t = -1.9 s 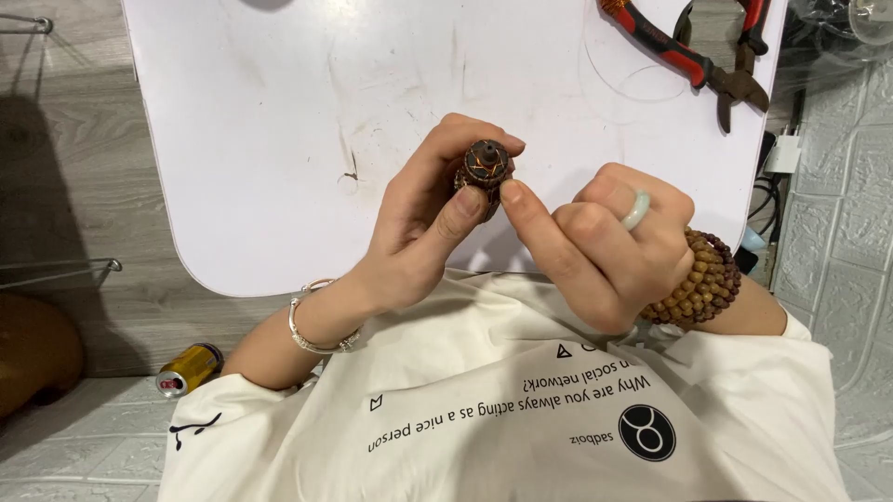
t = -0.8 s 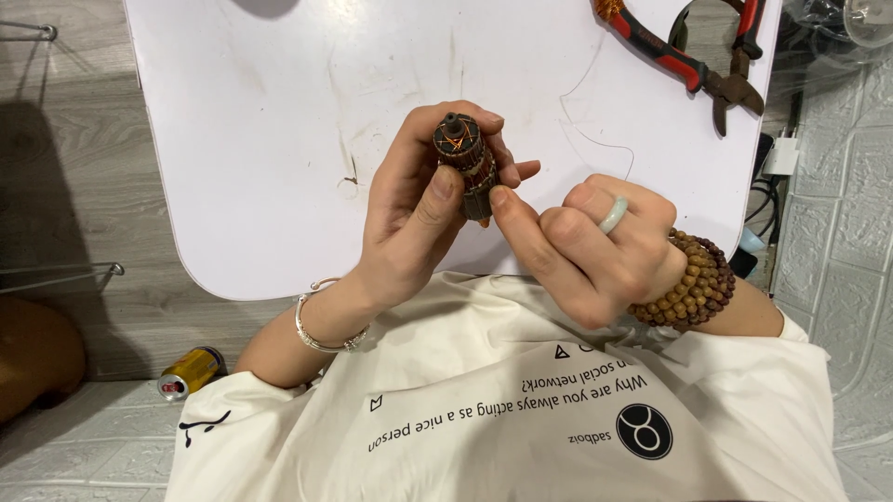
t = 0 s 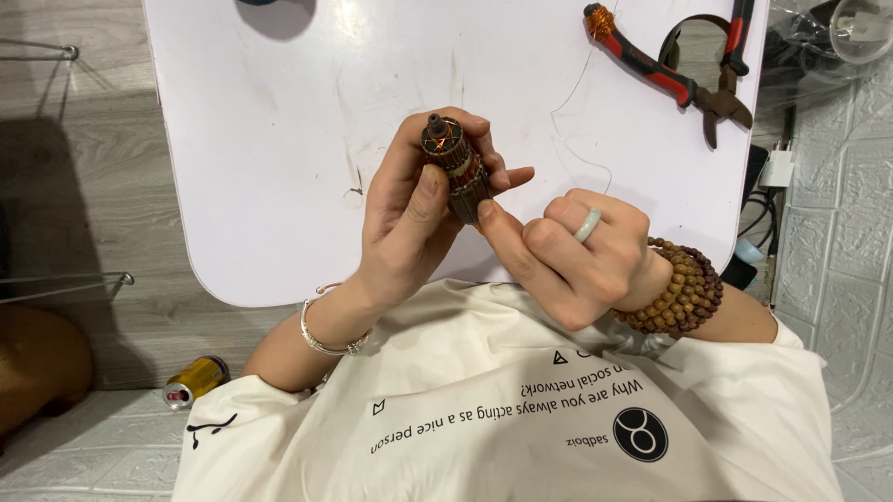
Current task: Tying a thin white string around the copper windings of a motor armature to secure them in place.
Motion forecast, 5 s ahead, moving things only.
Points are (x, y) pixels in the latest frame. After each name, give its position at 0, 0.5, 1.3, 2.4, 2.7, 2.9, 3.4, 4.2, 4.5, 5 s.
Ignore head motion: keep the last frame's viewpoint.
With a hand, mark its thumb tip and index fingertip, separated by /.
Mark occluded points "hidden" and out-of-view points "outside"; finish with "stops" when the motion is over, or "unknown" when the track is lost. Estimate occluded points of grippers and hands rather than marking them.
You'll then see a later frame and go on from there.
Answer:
thin wire strand: (557, 131) (550, 127) (543, 123) (534, 124) stops
left hand: (437, 171)/(479, 135) (432, 160)/(482, 113) (424, 142)/(472, 82) (430, 157)/(476, 105) (428, 155)/(477, 103) (435, 160)/(479, 101) (439, 169)/(480, 102) (425, 164)/(481, 87) (438, 161)/(480, 86) (438, 163)/(480, 89)
right hand: (508, 204)/(485, 199) (515, 216)/(480, 204) (490, 209)/(479, 203) (513, 225)/(474, 220) (510, 224)/(471, 216) (501, 220)/(472, 211) (501, 218)/(475, 209) (493, 212)/(475, 206) (497, 213)/(476, 208) (489, 216)/(472, 208)

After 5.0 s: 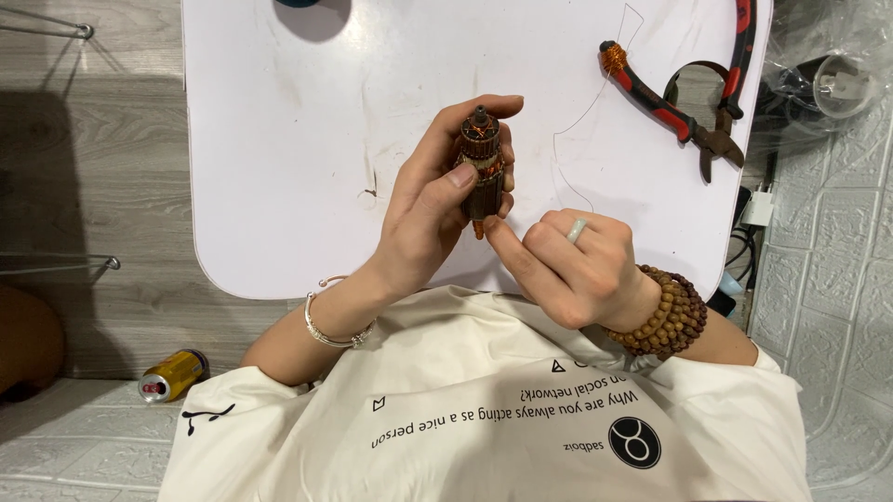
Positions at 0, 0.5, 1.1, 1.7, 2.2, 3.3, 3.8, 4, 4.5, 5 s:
motor armature with copper windings: (480, 166) (480, 168) (473, 161) (462, 149) (445, 147) (474, 159) (482, 163) (483, 162) (499, 164) (505, 148)
thin wire strand: (555, 139) (556, 143) (553, 146) (556, 146) (569, 148) (573, 127) (572, 121) (572, 120) (573, 119) (576, 110)
left hand: (473, 170)/(513, 106) (491, 173)/(521, 126) (482, 160)/(509, 126) (461, 135)/(480, 94) (401, 110)/(439, 95) (478, 125)/(508, 110) (491, 126)/(527, 113) (487, 120)/(527, 111) (480, 142)/(510, 70) (484, 227)/(505, 79)
right hand: (508, 225)/(492, 216) (487, 224)/(492, 226) (496, 234)/(480, 223) (506, 225)/(482, 212) (486, 233)/(477, 222) (507, 222)/(490, 211) (493, 216)/(494, 205) (495, 212)/(499, 199) (502, 209)/(505, 199) (505, 200)/(516, 190)

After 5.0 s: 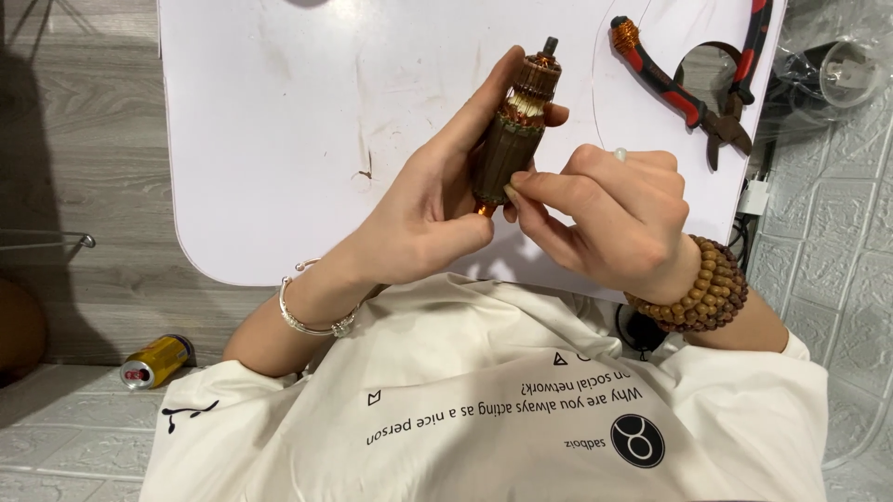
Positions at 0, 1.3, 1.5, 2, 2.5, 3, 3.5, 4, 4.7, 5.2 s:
motor armature with copper windings: (515, 131) (528, 144) (529, 144) (529, 152) (525, 178) (525, 187) (522, 187) (508, 195) stops
thin wire strand: (593, 92) (598, 104) (598, 99) (615, 89) (646, 87) (664, 89) (647, 117) (630, 126) (623, 118) (624, 113)
left hand: (490, 216)/(517, 55) (491, 224)/(544, 73) (494, 221)/(547, 73) (496, 221)/(549, 77) (484, 242)/(563, 107) (473, 246)/(563, 125) (533, 196)/(574, 164) (526, 202)/(550, 187) (524, 196)/(544, 181) (524, 198)/(545, 190)
right hand: (513, 188)/(524, 177) (514, 211)/(522, 193) (516, 194)/(528, 190) (538, 171)/(555, 174) (571, 158)/(587, 154) (594, 158)/(611, 153) (565, 196)/(582, 188) (555, 211)/(571, 200) (547, 200)/(565, 192) (555, 200)/(571, 188)

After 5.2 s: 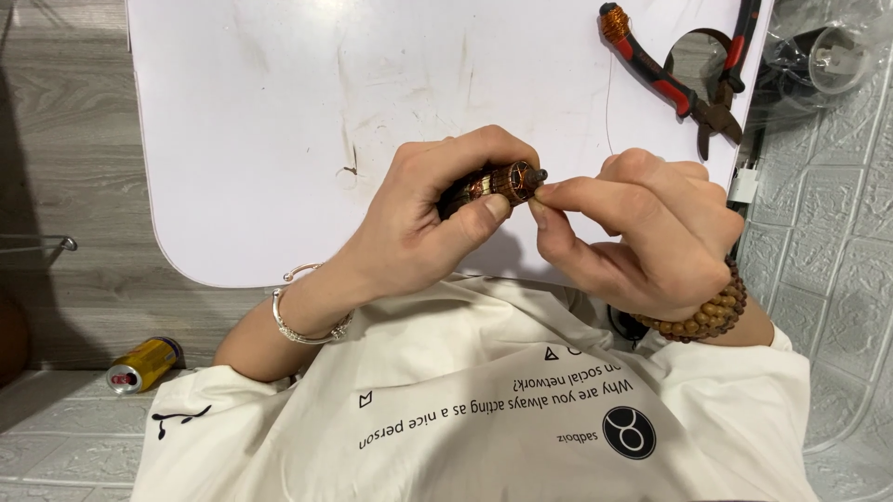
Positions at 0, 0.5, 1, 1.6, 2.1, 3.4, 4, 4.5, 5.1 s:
motor armature with copper windings: (488, 188) (481, 199) (475, 205) (475, 228) (473, 199) (483, 159) (489, 176) (492, 177) (486, 173)
thin wire strand: (608, 105) (615, 93) (609, 84) (601, 72) (606, 76) (606, 91) (603, 117) (611, 123) (603, 135)
left hand: (507, 195)/(529, 186) (494, 207)/(525, 192) (486, 209)/(519, 206) (489, 240)/(512, 230) (495, 207)/(519, 188) (489, 174)/(519, 137) (486, 192)/(520, 156) (483, 184)/(529, 152) (471, 173)/(519, 127)
right hand: (539, 195)/(556, 183) (554, 189)/(560, 185) (535, 192)/(548, 192) (515, 202)/(534, 202) (526, 180)/(536, 176) (532, 177)/(530, 165) (529, 202)/(531, 190) (534, 194)/(523, 183) (503, 203)/(504, 179)

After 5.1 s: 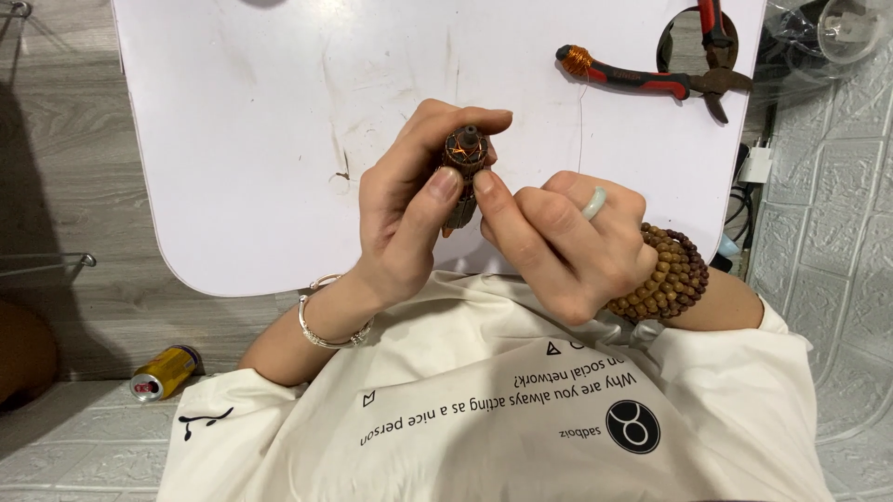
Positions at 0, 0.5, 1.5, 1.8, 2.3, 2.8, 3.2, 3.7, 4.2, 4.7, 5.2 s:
motor armature with copper windings: (463, 173) (452, 167) (450, 174) (448, 173) (434, 153) (431, 154) (436, 147) (439, 145) (427, 155) stops
red and black cutting pliers: (695, 75) (694, 77) (691, 78) (690, 80) (680, 76) stops
thin wire strand: (582, 125) (573, 125) (569, 130) (566, 134) (556, 158) (552, 165) (550, 167) stops
left hand: (446, 173)/(496, 123) (441, 156)/(479, 119) (449, 168)/(483, 130) (446, 160)/(480, 134) (426, 125)/(455, 115) (424, 127)/(457, 112) (428, 125)/(460, 102) (430, 127)/(466, 99) (429, 155)/(464, 115) (429, 155)/(459, 136) (424, 152)/(460, 133)
right hand: (486, 202)/(485, 177) (476, 171)/(474, 157) (479, 191)/(471, 170) (482, 203)/(470, 176) (470, 216)/(467, 186) (468, 221)/(463, 191) (468, 215)/(456, 192) (466, 220)/(456, 192) (462, 217)/(457, 199) (455, 216)/(457, 205) (459, 221)/(453, 197)

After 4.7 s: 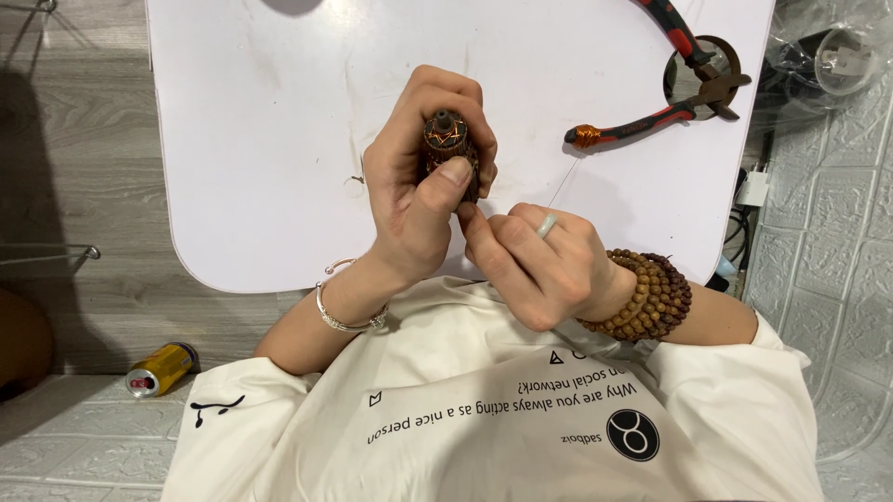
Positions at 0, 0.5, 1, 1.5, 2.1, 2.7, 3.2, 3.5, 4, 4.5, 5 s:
motor armature with copper windings: (452, 158) (451, 155) (452, 157) (453, 151) (430, 135) (381, 117) (358, 101) (390, 97) (437, 116) (441, 96) (470, 106)
red and black cutting pliers: (696, 89) (696, 89) (696, 89) (696, 89) (688, 97) (675, 108) (676, 112) (675, 109) (674, 106) (686, 104) (691, 100)
left hand: (460, 156)/(484, 141) (455, 154)/(485, 138) (442, 153)/(486, 142) (453, 141)/(483, 132) (418, 109)/(440, 92) (328, 84)/(358, 62) (276, 68)/(316, 43) (307, 50)/(346, 36) (410, 46)/(450, 53) (457, 65)/(467, 64) (481, 100)/(487, 54)
right hand: (473, 219)/(475, 209) (476, 224)/(471, 201) (478, 222)/(468, 198) (477, 221)/(476, 199) (487, 210)/(478, 189) (473, 205)/(477, 183) (481, 172)/(474, 166) (472, 163)/(457, 173) (490, 113)/(480, 120) (470, 156)/(466, 162) (464, 168)/(466, 181)

